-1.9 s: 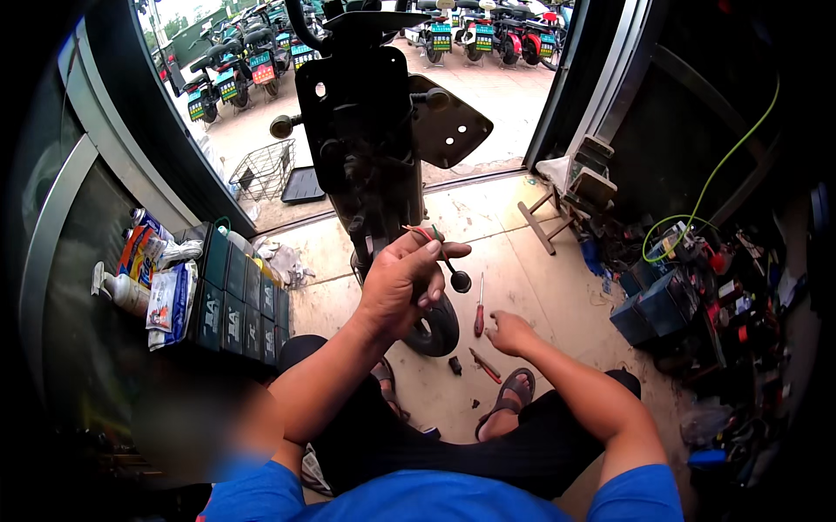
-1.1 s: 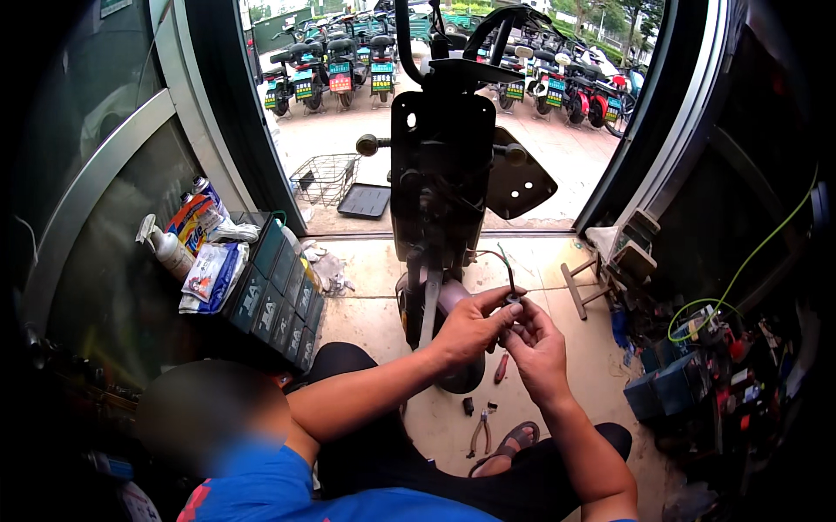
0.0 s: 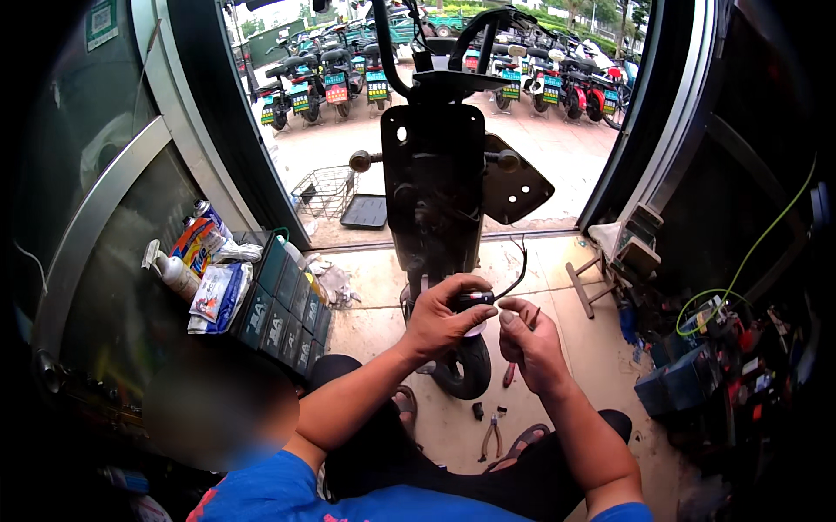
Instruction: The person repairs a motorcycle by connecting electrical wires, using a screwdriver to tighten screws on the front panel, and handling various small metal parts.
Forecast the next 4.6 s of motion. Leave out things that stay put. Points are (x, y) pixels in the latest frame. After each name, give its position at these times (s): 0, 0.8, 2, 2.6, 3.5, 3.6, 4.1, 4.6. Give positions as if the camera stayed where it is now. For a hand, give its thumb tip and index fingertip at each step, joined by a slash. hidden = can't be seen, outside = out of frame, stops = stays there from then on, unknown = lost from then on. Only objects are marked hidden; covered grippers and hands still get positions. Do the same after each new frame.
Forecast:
black ignition switch with wires: (475, 300) (431, 326) (305, 134) (364, 94) (378, 111) (379, 112) (387, 121) (397, 121)
keys on a metal ring: hidden (509, 372) (452, 268) hidden hidden (438, 182) (414, 143) (420, 156)
left hand: (489, 311)/(486, 289) (436, 330)/(445, 312) (313, 132)/(306, 128) (365, 95)/(367, 87) (392, 119)/(398, 122) (393, 119)/(398, 121) (393, 125)/(391, 117) (393, 125)/(398, 116)
right hand: (506, 316)/(500, 309) (490, 337)/(504, 341) (430, 254)/(434, 241) (464, 265)/(463, 259) (446, 205)/(452, 190) (428, 177)/(435, 157) (419, 142)/(421, 144) (422, 152)/(417, 144)

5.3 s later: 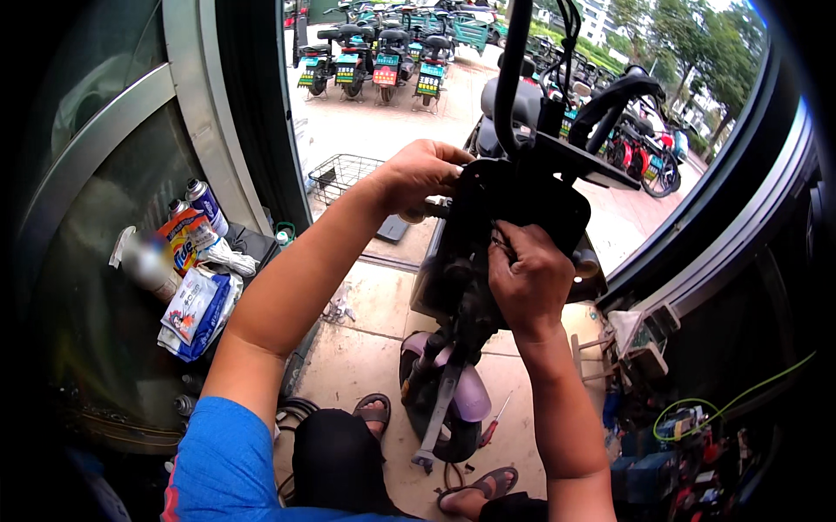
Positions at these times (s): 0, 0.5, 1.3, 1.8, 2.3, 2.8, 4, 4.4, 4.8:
keys on a metal ring: (502, 243) (503, 237) (511, 235) (514, 230) (508, 253) (508, 266) (505, 260) stops
left hand: (470, 178)/(479, 167) (469, 175)/(470, 170) (455, 194)/(466, 184) (465, 208)/(456, 199) (472, 206)/(463, 205) (463, 207)/(461, 204) (476, 202)/(464, 195) (470, 203)/(461, 196) (457, 207)/(458, 198)
right hand: (500, 238)/(499, 225) (502, 238)/(506, 224) (508, 232)/(513, 223) (514, 230)/(520, 220) (511, 249)/(518, 234) (512, 257)/(519, 243) stops

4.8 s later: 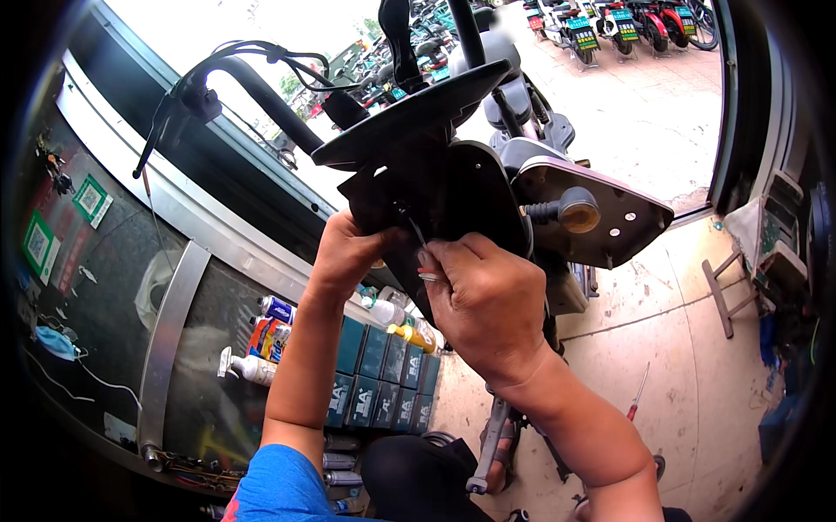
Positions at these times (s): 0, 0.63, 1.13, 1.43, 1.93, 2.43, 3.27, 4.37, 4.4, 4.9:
keys on a metal ring: (428, 274) (433, 275) (440, 274) (443, 278) (421, 226) (439, 217) (435, 226) (437, 234) (435, 234) (441, 276)
left hand: (402, 233)/(403, 221) (399, 230)/(402, 222) (400, 231)/(401, 230) (398, 221)/(396, 228) (408, 220)/(418, 212) (422, 216)/(426, 213) (425, 219)/(430, 212) (389, 234)/(405, 201) (383, 228)/(405, 198) (390, 217)/(415, 197)
right hand: (439, 268)/(436, 253) (437, 265)/(437, 253) (439, 263)/(439, 250) (444, 267)/(439, 253) (433, 228)/(442, 216) (448, 219)/(447, 205) (444, 227)/(441, 216) (435, 224)/(427, 217) (432, 224)/(425, 217) (452, 245)/(435, 226)

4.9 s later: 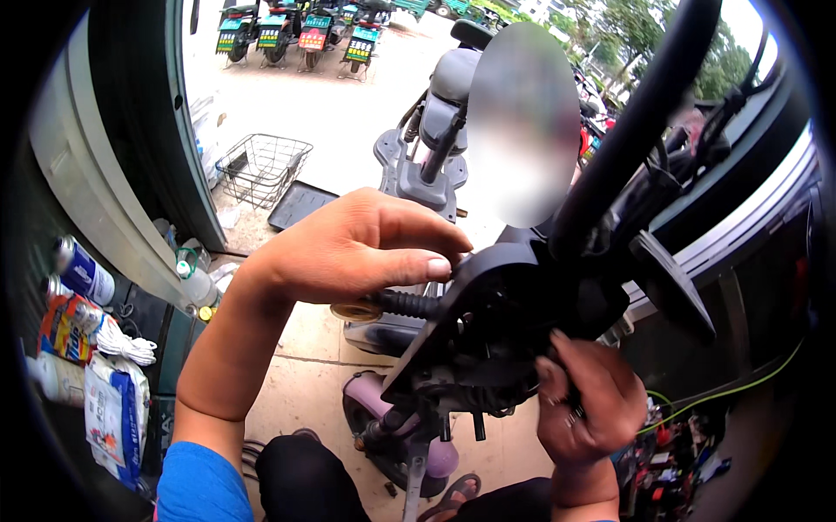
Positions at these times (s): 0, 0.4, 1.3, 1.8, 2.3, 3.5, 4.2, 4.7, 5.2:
keys on a metal ring: (572, 407) (530, 445) (490, 475) hidden hidden hidden (597, 96) hidden hidden
left hand: (444, 270)/(466, 248) (374, 187)/(396, 199) (305, 256)/(285, 220) (363, 334)/(319, 305) (471, 509)/(436, 499) (624, 491)/(604, 501) (684, 420)/(668, 437) unknown
right hand: (549, 363)/(560, 346) (554, 423)/(548, 416) (487, 475)/(489, 467) (572, 517)/(567, 514) (638, 425)/(635, 428) (616, 109)/(607, 111) (601, 96)/(595, 100) (471, 142)/(445, 159) (469, 276)/(436, 313)

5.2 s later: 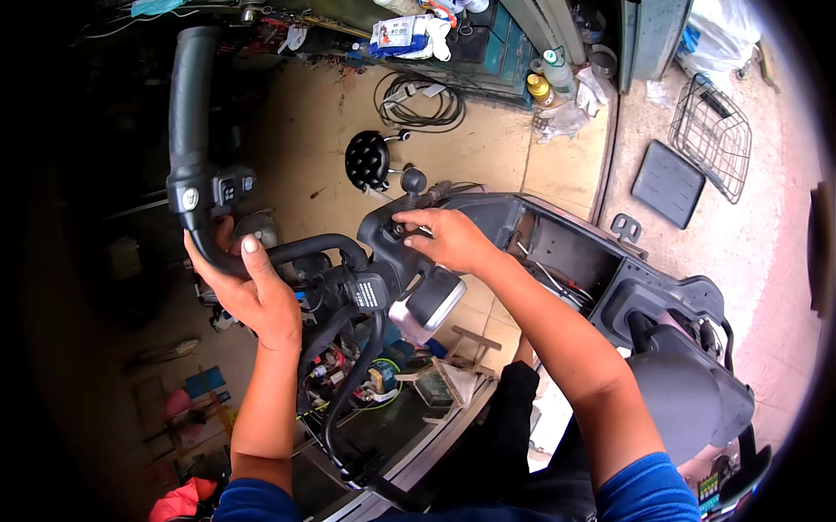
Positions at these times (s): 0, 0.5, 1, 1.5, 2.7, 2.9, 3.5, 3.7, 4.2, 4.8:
keys on a metal ring: hidden hidden hidden hidden hidden hidden (432, 233) (415, 237) (420, 236) (425, 236)
left hand: (246, 240)/(193, 228) (238, 243)/(201, 229) (236, 243)/(199, 230) (235, 243)/(197, 235) (299, 194)/(322, 190) (379, 200)/(384, 212) (395, 231)/(390, 236) (393, 230)/(389, 234) (393, 227)/(391, 231) (390, 222)/(388, 228)
right hand: (411, 243)/(399, 218) (404, 242)/(394, 225) (405, 241)/(396, 223) (404, 242)/(393, 226) (400, 230)/(414, 240) (432, 178)/(432, 207) (473, 171)/(463, 208) (446, 177)/(440, 212) (422, 196)/(418, 207) (402, 241)/(397, 229)

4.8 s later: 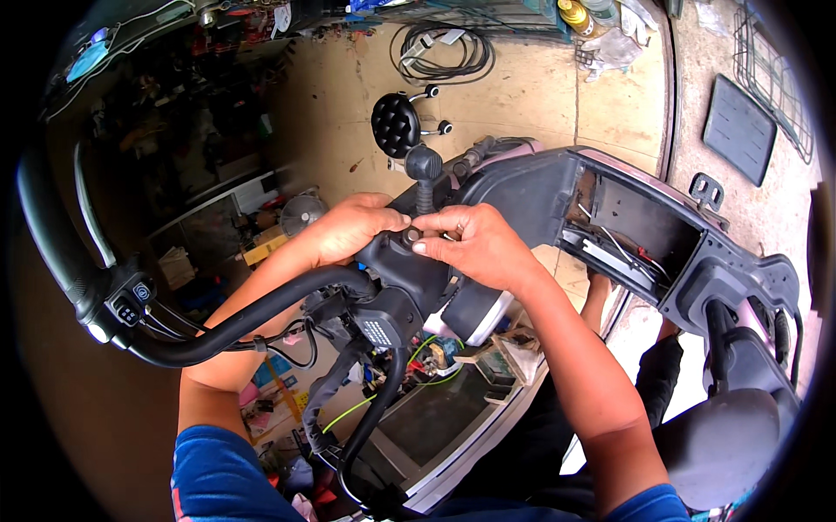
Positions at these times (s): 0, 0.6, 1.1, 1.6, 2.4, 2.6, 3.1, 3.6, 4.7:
keys on a metal ring: (451, 235) (467, 230) (609, 216) (620, 231) (620, 231) (620, 231) (620, 231) (620, 231) hidden
left hand: (404, 221)/(405, 226) (408, 229)/(412, 225) (417, 233)/(416, 228) (412, 228)/(419, 230) (387, 266)/(392, 255) (389, 266)/(392, 257) (387, 269)/(398, 256) (377, 276)/(388, 266) (391, 264)/(401, 249)
right hand: (421, 247)/(415, 228) (438, 234)/(438, 220) (632, 196)/(621, 211) (483, 158)/(473, 220) (487, 135)/(487, 211) (539, 111)/(528, 195) (492, 134)/(494, 205) (442, 134)/(459, 206) (485, 223)/(484, 213)

